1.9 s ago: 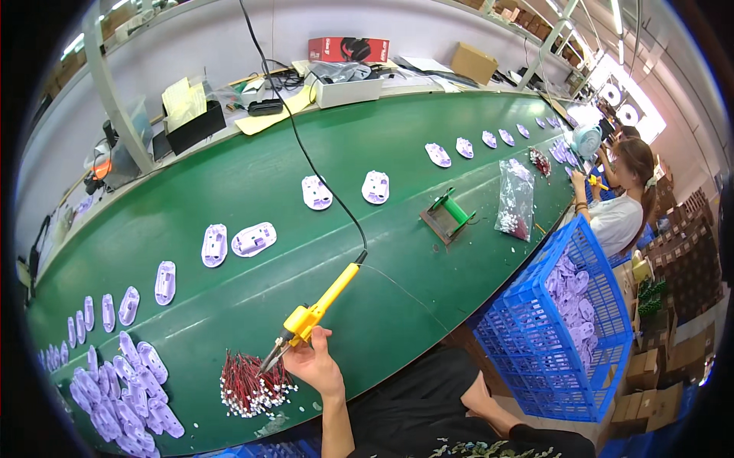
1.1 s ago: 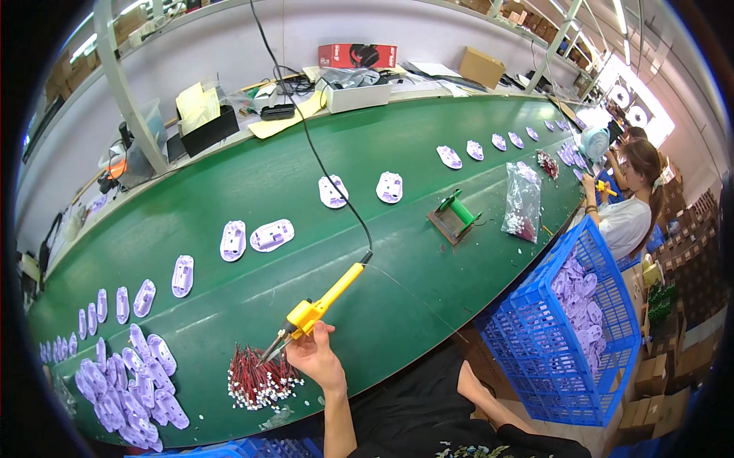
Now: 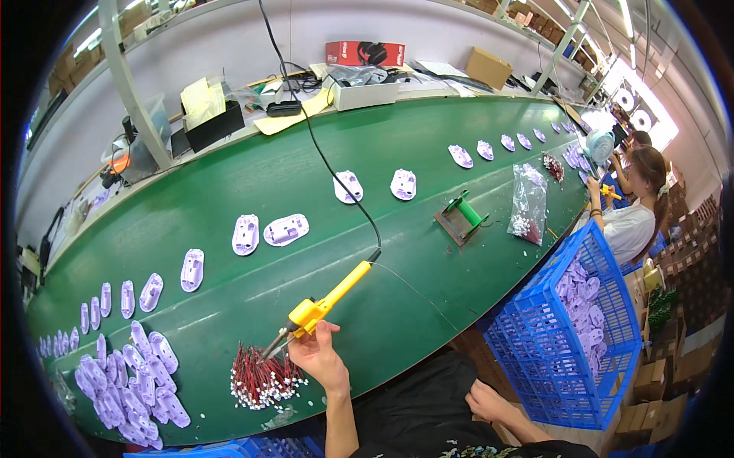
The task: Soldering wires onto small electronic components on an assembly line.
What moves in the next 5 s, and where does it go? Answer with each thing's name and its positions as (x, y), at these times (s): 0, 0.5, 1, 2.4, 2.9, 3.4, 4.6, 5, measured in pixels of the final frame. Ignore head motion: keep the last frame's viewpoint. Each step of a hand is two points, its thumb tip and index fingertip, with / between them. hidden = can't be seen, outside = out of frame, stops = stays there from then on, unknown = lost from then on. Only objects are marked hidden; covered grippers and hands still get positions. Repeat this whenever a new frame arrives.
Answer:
yellow soldering iron: (323, 305) (315, 301) (314, 299) (363, 249) (369, 251) (349, 264) (334, 275) (327, 278)
white tissue: hidden (464, 372) (457, 328) (383, 330) (393, 393) (241, 261) (265, 267) (269, 274)
left hand: (319, 319)/(306, 310) (309, 316)/(296, 306) (302, 318)/(292, 305) (356, 290)/(349, 279) (389, 407)/(383, 387) (244, 300)/(235, 282) (278, 305)/(273, 277) (272, 314)/(269, 283)
right hand: (466, 394)/(461, 379) (460, 394)/(459, 384) (468, 351)/(488, 337) (394, 227)/(369, 242) (392, 229)/(372, 243) (371, 246)/(354, 257) (355, 259)/(336, 265) (351, 261)/(330, 266)

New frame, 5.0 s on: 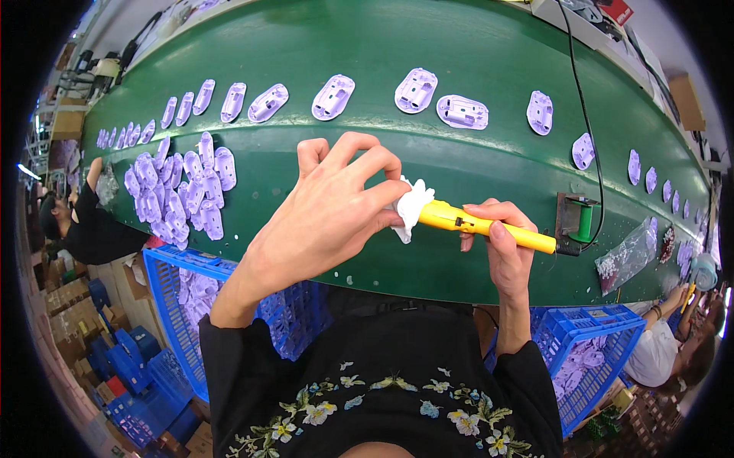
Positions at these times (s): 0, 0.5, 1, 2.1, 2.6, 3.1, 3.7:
yellow soldering iron: (459, 220) (451, 223) (439, 224) (425, 221) (427, 220) (428, 214) (444, 194)
white tissue: (412, 206) (404, 213) (393, 214) (370, 207) (369, 202) (366, 191) (240, 182)
left hand: (383, 222)/(401, 194) (377, 224)/(392, 201) (367, 225)/(384, 207) (346, 226)/(355, 206) (349, 226)/(354, 209) (349, 217)/(360, 199) (256, 206)/(247, 169)
right hand: (491, 224)/(469, 209) (483, 225)/(462, 214) (475, 227)/(453, 212) (434, 243)/(441, 210) (445, 237)/(448, 207) (448, 232)/(449, 202) (479, 198)/(462, 181)

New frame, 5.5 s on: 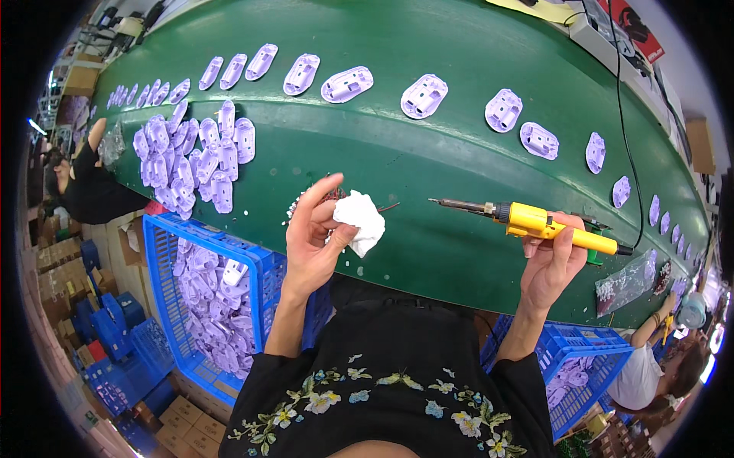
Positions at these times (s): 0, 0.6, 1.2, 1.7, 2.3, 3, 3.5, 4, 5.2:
yellow soldering iron: (536, 222) (533, 217) (522, 212) (516, 208) (513, 208) (508, 205) (495, 203) (484, 197) (462, 183)
white tissue: (359, 221) (337, 228) (352, 216) (346, 208) (309, 189) (317, 186) (340, 176) (329, 187) (355, 181)
left hand: (357, 224)/(350, 194) (341, 219)/(334, 214) (339, 198)/(351, 184) (337, 198)/(340, 188) (303, 180)/(311, 177) (311, 187)/(308, 169) (329, 175)/(331, 159) (318, 182)/(320, 170) (341, 193)/(348, 166)
right hand: (570, 227)/(550, 214) (567, 222)/(546, 209) (556, 217)/(536, 205) (551, 212)/(531, 200) (550, 210)/(528, 198) (545, 207)/(524, 195) (533, 198)/(509, 191) (520, 189)/(497, 185) (505, 177)/(484, 174)

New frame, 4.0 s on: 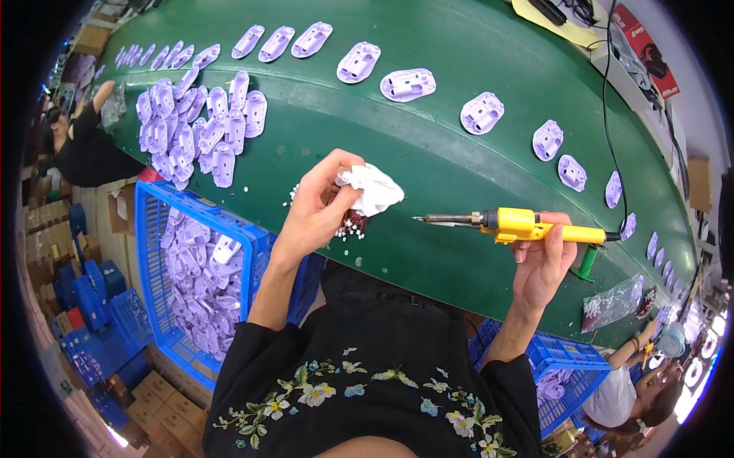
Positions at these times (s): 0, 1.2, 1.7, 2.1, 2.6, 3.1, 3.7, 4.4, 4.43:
yellow soldering iron: (525, 226) (511, 211) (608, 229) (575, 220) (556, 218) (495, 152) (497, 155) (472, 167) (472, 167)
white tissue: (372, 189) (407, 190) (213, 158) (392, 177) (388, 186) (416, 189) (408, 187) stops
left hand: (360, 182)/(363, 170) (391, 201)/(401, 172) (216, 161)/(214, 147) (351, 170)/(377, 155) (365, 182)/(383, 162) (391, 188)/(416, 186) (377, 184)/(407, 176) (374, 170)/(407, 163) (378, 173)/(408, 164)
right hand: (560, 225)/(538, 216) (553, 214)/(532, 206) (630, 248)/(617, 232) (610, 230)/(592, 218) (596, 228)/(572, 210) (537, 196)/(519, 154) (536, 201)/(519, 157) (504, 208)/(496, 170) (501, 210)/(495, 170)

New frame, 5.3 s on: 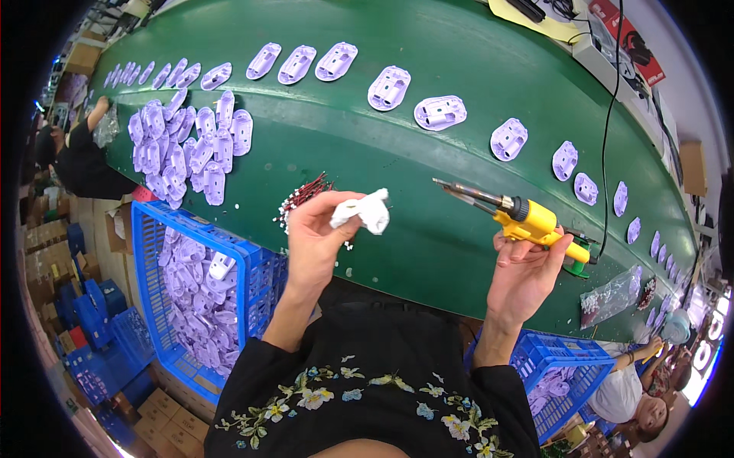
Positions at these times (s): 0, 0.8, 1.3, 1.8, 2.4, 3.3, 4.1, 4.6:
yellow soldering iron: (533, 223) (527, 226) (516, 227) (520, 234) (643, 283) (648, 284) (598, 274) (611, 267)
white tissue: (364, 212) (337, 206) (345, 214) (334, 213) (447, 266) (554, 270) (545, 264) (552, 262)
left hand: (360, 218)/(359, 199) (330, 205)/(333, 186) (331, 205)/(340, 194) (326, 201)/(330, 191) (445, 270)/(455, 257) (530, 303)/(551, 283) (524, 300)/(541, 278) (531, 290)/(544, 264)
right hand: (573, 243)/(550, 215) (570, 235)/(541, 220) (567, 228)/(537, 228) (569, 238)/(538, 239) (659, 315)/(648, 285) (656, 312)/(658, 287) (562, 259)/(593, 267) (575, 255)/(606, 260)

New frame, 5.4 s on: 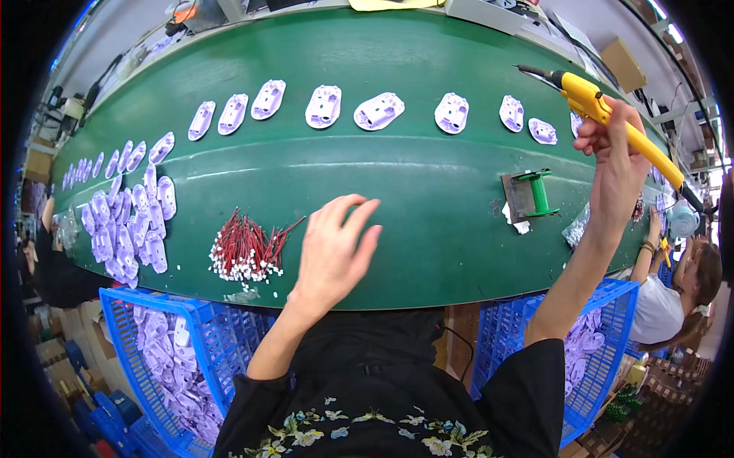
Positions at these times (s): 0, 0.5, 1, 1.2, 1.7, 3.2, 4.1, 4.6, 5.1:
yellow soldering iron: (592, 103) (560, 69) (495, 135) (530, 149) (474, 155) (443, 179) (458, 178) (432, 152) (383, 164)
lilac plastic mouse shell: (378, 111) (374, 110) (361, 178) (374, 115) (383, 120) stops
lilac plastic mouse shell: (323, 106) (323, 106) (323, 106) (323, 106) (326, 102) (328, 214) stops
red wire with white connector: hidden hidden hidden hidden hidden hidden (353, 248) (345, 243) (303, 205)
left hand: (374, 231)/(374, 203) (376, 116)/(368, 103) (361, 201)/(358, 185) (380, 130)/(371, 118) (337, 125)/(325, 111) (253, 242)/(249, 237) (344, 257)/(342, 248) (347, 251)/(347, 239) (313, 205)/(316, 186)
right hand: (621, 106)/(595, 100) (590, 76)/(559, 57) (490, 145)/(506, 118) (545, 150)/(533, 136) (475, 166)/(479, 141) (461, 161)/(443, 173) (472, 154)/(453, 165) (470, 132)/(438, 141) (417, 142)/(384, 152)

